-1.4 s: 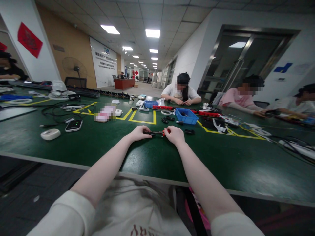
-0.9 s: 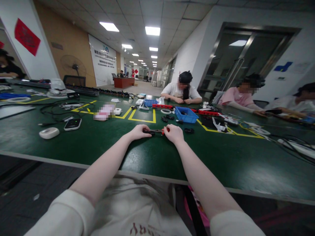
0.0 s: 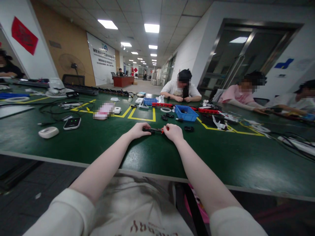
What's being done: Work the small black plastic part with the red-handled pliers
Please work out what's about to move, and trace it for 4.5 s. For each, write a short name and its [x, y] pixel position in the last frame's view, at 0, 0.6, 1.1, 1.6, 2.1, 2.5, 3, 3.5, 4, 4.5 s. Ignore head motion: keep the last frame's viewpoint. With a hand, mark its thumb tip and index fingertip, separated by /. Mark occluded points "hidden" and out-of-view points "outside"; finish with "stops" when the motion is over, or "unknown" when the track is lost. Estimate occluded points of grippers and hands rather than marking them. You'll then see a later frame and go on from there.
right hand: [162, 127]/[166, 130] [165, 126]/[166, 130] [162, 127]/[166, 130] [163, 127]/[166, 130] [165, 127]/[166, 130] [165, 127]/[166, 130] [163, 125]/[166, 130] [161, 126]/[165, 131] [157, 131]/[163, 131] [158, 135]/[163, 126]

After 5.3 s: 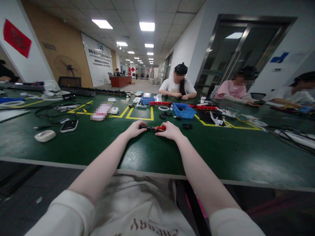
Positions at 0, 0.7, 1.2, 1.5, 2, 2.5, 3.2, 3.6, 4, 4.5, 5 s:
right hand: [156, 133]/[161, 128] [162, 130]/[163, 123] [163, 129]/[163, 124] [164, 129]/[163, 124] [162, 129]/[163, 125] stops

